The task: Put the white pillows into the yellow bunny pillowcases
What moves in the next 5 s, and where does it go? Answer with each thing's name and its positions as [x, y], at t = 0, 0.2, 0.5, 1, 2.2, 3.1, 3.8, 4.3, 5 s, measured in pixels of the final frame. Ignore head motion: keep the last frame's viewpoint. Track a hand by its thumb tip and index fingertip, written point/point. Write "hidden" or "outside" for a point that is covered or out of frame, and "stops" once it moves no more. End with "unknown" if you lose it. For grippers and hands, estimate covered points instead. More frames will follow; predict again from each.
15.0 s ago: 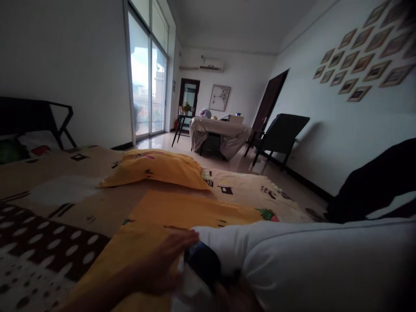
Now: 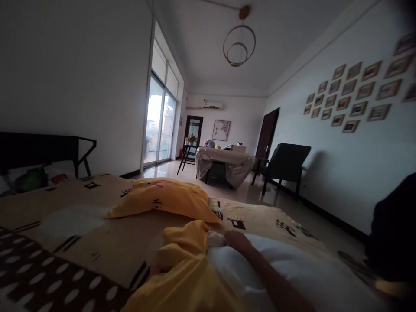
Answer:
yellow bunny pillowcase: hidden [185, 269] [183, 268] [164, 311] [192, 280] [213, 268] [225, 259] [226, 261] [238, 256]
white pillow: [280, 273] [290, 277] [326, 292] outside hidden [345, 291] [355, 299] [340, 287] [351, 282]
right hand: [224, 246]/[223, 244] [230, 239]/[228, 239] [236, 277]/[232, 258] outside/[224, 309] unknown

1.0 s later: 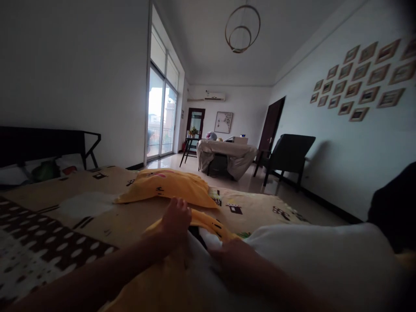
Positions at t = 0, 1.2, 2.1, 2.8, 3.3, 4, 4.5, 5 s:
yellow bunny pillowcase: [166, 269] [189, 247] [206, 237] [216, 229] [215, 227] [227, 226] [225, 228] [226, 232]
white pillow: [302, 267] hidden [315, 252] [317, 252] [300, 238] [315, 239] [313, 248] [310, 248]
left hand: [185, 217]/[185, 216] [251, 242]/[251, 233] [168, 201]/[172, 198] [182, 201]/[184, 202] [167, 204]/[174, 216] [195, 205]/[195, 211] [187, 212]/[186, 219] [191, 197]/[188, 204]

